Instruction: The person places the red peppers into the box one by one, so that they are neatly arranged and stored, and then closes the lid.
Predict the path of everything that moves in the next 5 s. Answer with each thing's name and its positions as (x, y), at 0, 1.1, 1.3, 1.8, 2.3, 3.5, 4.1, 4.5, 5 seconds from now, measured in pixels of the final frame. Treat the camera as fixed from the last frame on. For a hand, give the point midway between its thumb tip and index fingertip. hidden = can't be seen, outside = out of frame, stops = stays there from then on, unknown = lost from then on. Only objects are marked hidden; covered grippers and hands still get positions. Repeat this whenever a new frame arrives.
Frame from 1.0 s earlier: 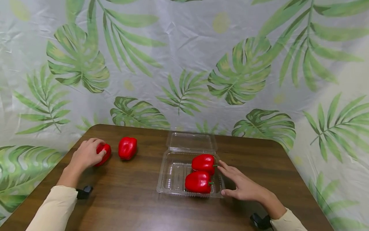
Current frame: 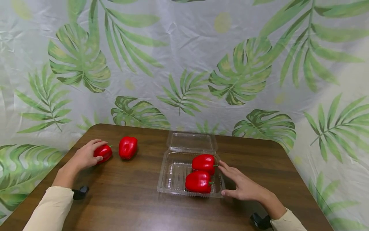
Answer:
red bell pepper: (103, 153) (99, 153) (96, 153) (98, 145) (111, 137) (151, 141) (161, 144) (169, 148) (175, 155)
left hand: (109, 150) (105, 150) (102, 150) (104, 142) (117, 137) (156, 143) (167, 146) (175, 151) (181, 156)

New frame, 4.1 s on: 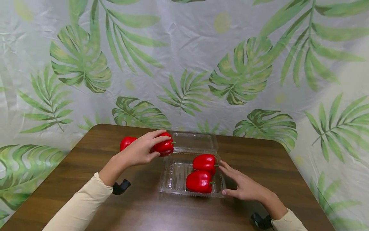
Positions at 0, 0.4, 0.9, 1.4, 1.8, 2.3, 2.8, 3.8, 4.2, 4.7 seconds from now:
red bell pepper: (162, 144) (170, 148) (176, 155) (179, 159) (179, 160) stops
left hand: (168, 146) (176, 151) (182, 155) (185, 160) (184, 161) (186, 163) (185, 163) (148, 142) (130, 136) (136, 139)

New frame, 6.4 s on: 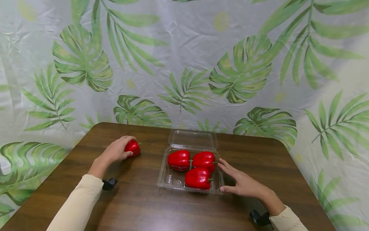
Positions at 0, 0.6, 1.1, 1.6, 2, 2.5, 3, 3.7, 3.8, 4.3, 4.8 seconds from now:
red bell pepper: (131, 148) (137, 145) (147, 147) (167, 160) (171, 165) (176, 168) (179, 173) stops
left hand: (138, 146) (144, 145) (154, 149) (174, 162) (176, 165) (184, 170) (185, 174) (185, 174) (184, 175) (186, 178) (189, 175)

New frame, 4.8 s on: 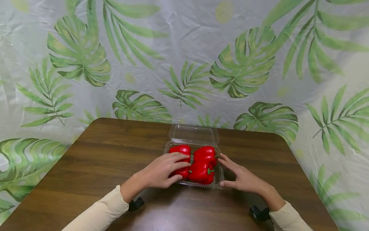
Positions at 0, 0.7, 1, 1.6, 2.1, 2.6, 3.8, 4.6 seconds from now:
left hand: (189, 170) (200, 174) (201, 175) (169, 140) (167, 136) (168, 131) (173, 130) (173, 123)

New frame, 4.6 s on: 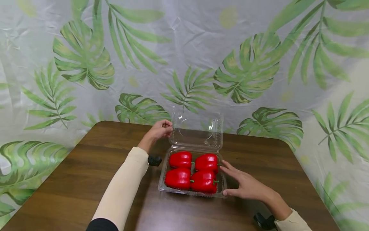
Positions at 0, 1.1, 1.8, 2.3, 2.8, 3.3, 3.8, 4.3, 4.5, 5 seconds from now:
left hand: (175, 127) (177, 123) (176, 123) (176, 123) (177, 123) (176, 123) (174, 116) (175, 120) (174, 123) (174, 125)
right hand: (222, 178) (226, 170) (229, 135) (227, 124) (228, 126) (228, 126) (228, 130) (232, 123) (232, 125) (233, 127)

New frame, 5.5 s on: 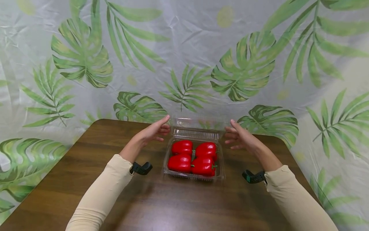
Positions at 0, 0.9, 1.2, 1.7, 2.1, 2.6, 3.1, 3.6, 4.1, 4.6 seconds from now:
left hand: (172, 122) (172, 132) (172, 137) (171, 144) (170, 151) (170, 156) (169, 167) stops
right hand: (229, 123) (231, 135) (231, 140) (228, 150) (227, 158) (225, 163) (225, 168) (223, 171) (223, 175) (225, 176)

